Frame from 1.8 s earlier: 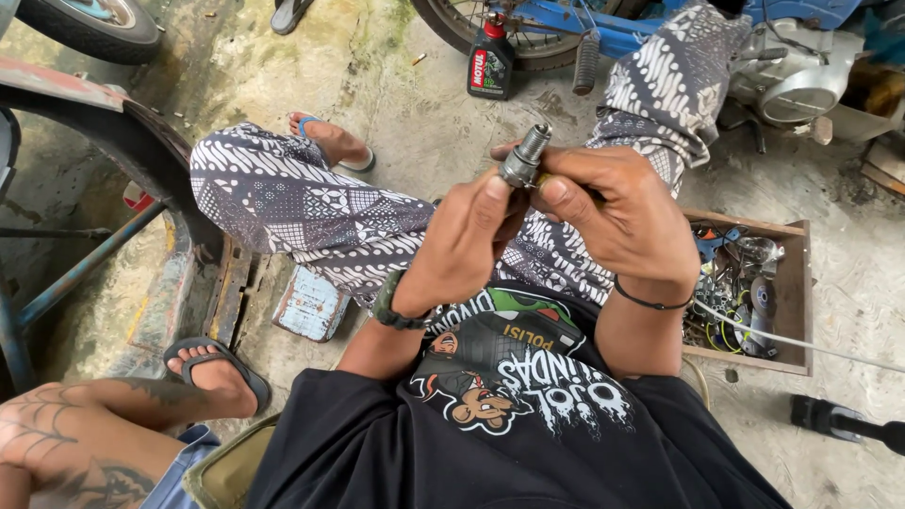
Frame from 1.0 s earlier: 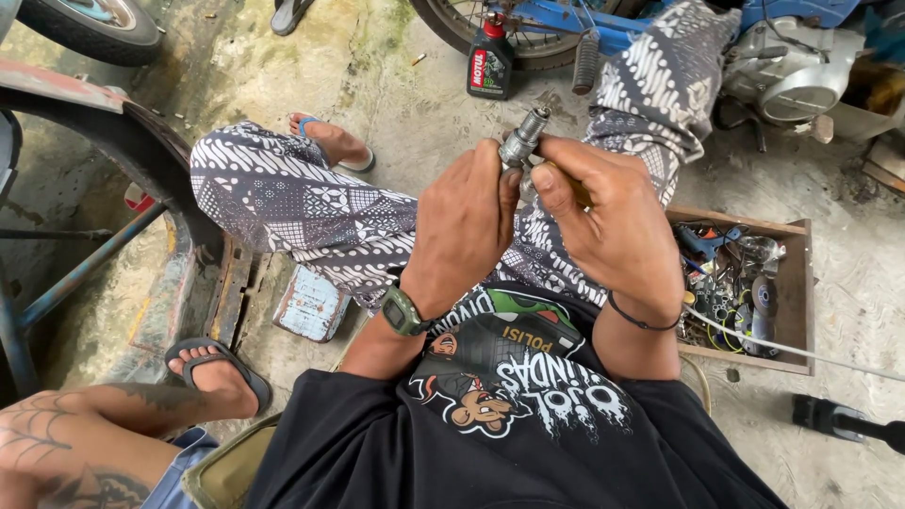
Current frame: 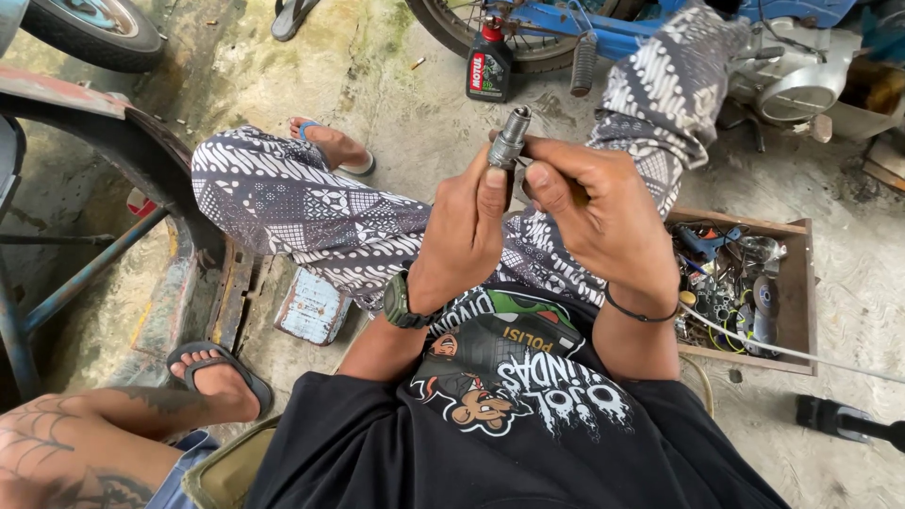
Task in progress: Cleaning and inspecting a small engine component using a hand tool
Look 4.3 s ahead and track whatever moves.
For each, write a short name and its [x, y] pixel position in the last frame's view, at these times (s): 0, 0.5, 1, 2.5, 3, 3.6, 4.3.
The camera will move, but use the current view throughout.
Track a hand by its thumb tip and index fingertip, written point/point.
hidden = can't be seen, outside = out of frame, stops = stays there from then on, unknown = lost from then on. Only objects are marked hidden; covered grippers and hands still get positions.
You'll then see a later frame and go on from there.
left hand: [488, 162]/[520, 184] [497, 168]/[503, 179] [492, 160]/[504, 185] [502, 167]/[501, 173] [508, 171]/[497, 175] [511, 175]/[497, 177] [506, 169]/[488, 169]
right hand: [534, 165]/[506, 161] [538, 156]/[513, 178] [540, 158]/[507, 162] [530, 157]/[511, 168] [538, 151]/[535, 196] [534, 153]/[516, 168] [546, 144]/[526, 180]

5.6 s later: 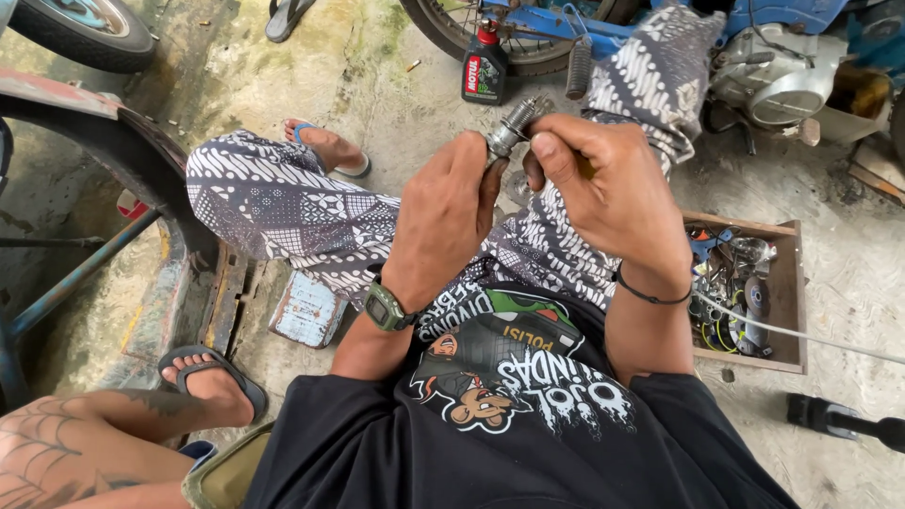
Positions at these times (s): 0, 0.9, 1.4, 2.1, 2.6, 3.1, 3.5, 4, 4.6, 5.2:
yellow utility knife: [578, 161] [573, 169] [573, 167] [575, 171] [585, 173] [581, 174] [587, 174] [585, 173] [570, 172] [574, 140]
left hand: [503, 162]/[483, 168] [506, 166]/[487, 167] [509, 163]/[519, 139] [506, 167]/[506, 126] [506, 170]/[506, 130] [505, 168]/[504, 123] [508, 168]/[510, 129] [507, 167]/[509, 126] [504, 164]/[504, 123] [492, 134]/[526, 132]
right hand: [537, 133]/[528, 177] [535, 154]/[520, 98] [532, 152]/[526, 122] [533, 151]/[519, 146] [540, 154]/[525, 165] [534, 154]/[516, 154] [539, 153]/[531, 170] [535, 152]/[525, 164] [525, 156]/[533, 170] [567, 142]/[553, 121]

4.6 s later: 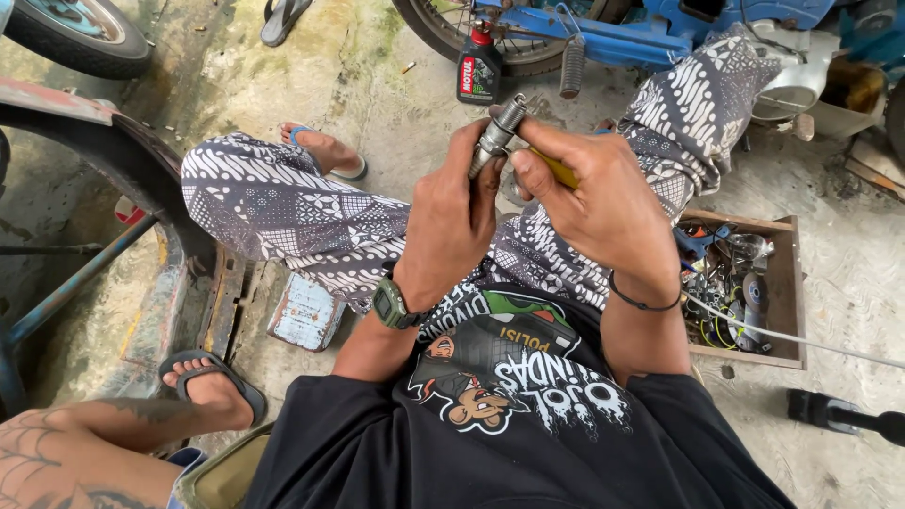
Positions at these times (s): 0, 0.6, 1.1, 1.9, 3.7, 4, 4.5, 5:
metal spark plug: [495, 136] [491, 121] [503, 136] [508, 155] [470, 136] [487, 149] [501, 165] [529, 195]
yellow utility knife: [559, 170] [562, 138] [560, 148] [555, 175] [874, 99] [576, 165] [581, 170] [588, 194]
left hand: [494, 164]/[493, 122] [481, 133]/[515, 131] [497, 144]/[519, 148] [501, 160]/[516, 153] [474, 147]/[500, 141] [485, 156]/[510, 169] [488, 171]/[516, 186] [526, 204]/[538, 204]
right hand: [513, 155]/[522, 169] [554, 140]/[541, 119] [560, 153]/[542, 132] [540, 183]/[537, 157] [842, 105]/[865, 64] [550, 175]/[552, 132] [556, 185]/[574, 151] [543, 221]/[546, 172]

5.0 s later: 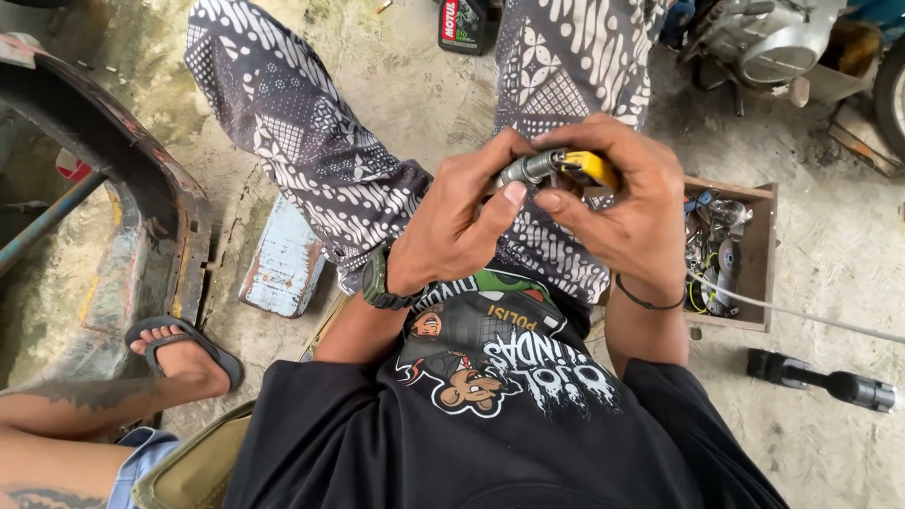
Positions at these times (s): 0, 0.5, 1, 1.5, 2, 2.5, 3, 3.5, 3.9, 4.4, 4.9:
metal spark plug: [523, 170] [529, 172] [542, 174] [526, 153] [517, 145] [520, 153] stops
yellow utility knife: [588, 170] [592, 164] [596, 165] [593, 146] [573, 173] [584, 170] [585, 168] [582, 163] [585, 161] [582, 165] [576, 164]
left hand: [520, 183]/[531, 179] [527, 182]/[528, 166] [526, 173]/[530, 182] [504, 152]/[528, 184] [516, 155]/[523, 140] [531, 169]/[504, 156] [532, 170]/[502, 153] [534, 173]/[500, 155] [530, 176]/[507, 141] [517, 171]/[516, 147] [500, 145]/[530, 177]
right hand: [537, 200]/[542, 142] [539, 192]/[542, 153] [547, 193]/[547, 151] [579, 173]/[558, 140] [568, 187]/[545, 116] [555, 189]/[542, 123] [560, 181]/[543, 118] [561, 175]/[544, 117] [566, 168]/[538, 116] [563, 171]/[538, 124] [555, 172]/[530, 126]

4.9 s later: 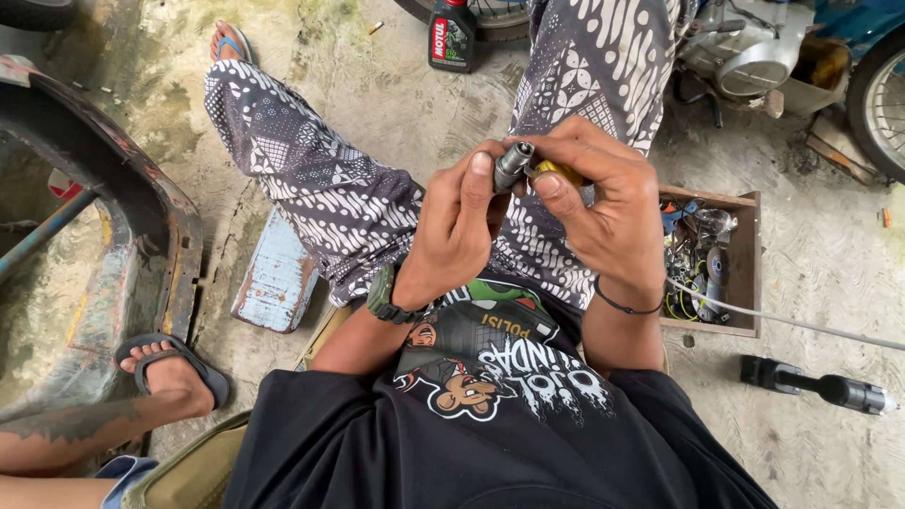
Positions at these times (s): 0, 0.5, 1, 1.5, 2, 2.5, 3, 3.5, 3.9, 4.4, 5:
yellow utility knife: [559, 173] [560, 178] [560, 177] [564, 179] [566, 181] stops
left hand: [486, 156]/[516, 186] [499, 164]/[510, 175] [510, 176]/[498, 171] [508, 169]/[502, 179] [510, 170]/[501, 180] [518, 183]/[501, 178] [514, 176]/[502, 185] [499, 167]/[497, 187] [504, 178]/[520, 178] [514, 185]/[513, 173] [516, 193]/[505, 165]
right hand: [539, 180]/[515, 138] [539, 185]/[515, 134] [532, 182]/[531, 175] [537, 185]/[521, 152] [544, 187]/[521, 136] [540, 188]/[519, 155] [541, 185]/[544, 191] [543, 187]/[518, 138] [534, 180]/[512, 144] [544, 180]/[520, 155] [536, 192]/[542, 198]

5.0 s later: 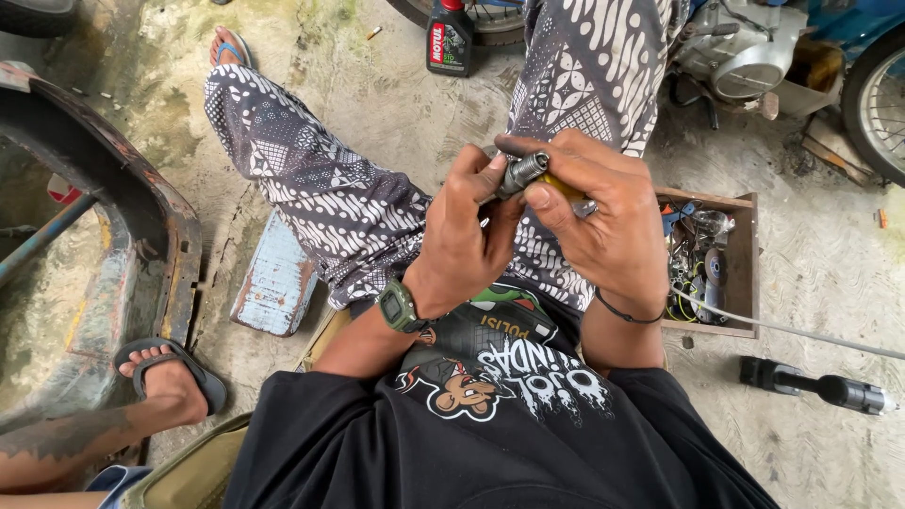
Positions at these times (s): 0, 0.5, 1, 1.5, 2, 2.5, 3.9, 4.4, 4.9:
metal spark plug: [516, 174] [515, 176] [519, 174] [518, 174] [516, 175] [516, 174] [493, 164] [510, 187] [510, 186]
left hand: [513, 196]/[501, 168] [517, 199]/[496, 173] [505, 185]/[504, 179] [496, 172]/[511, 188] [493, 160]/[528, 177] [490, 154]/[516, 197] [484, 168]/[508, 181] [495, 190]/[516, 192] [495, 188]/[516, 197]
right hand: [532, 194]/[538, 200] [537, 191]/[515, 156] [535, 192]/[522, 167] [530, 190]/[515, 144] [534, 191]/[512, 142] [534, 188]/[513, 146] [549, 187]/[561, 148] [510, 204]/[517, 167] [516, 199]/[522, 165]

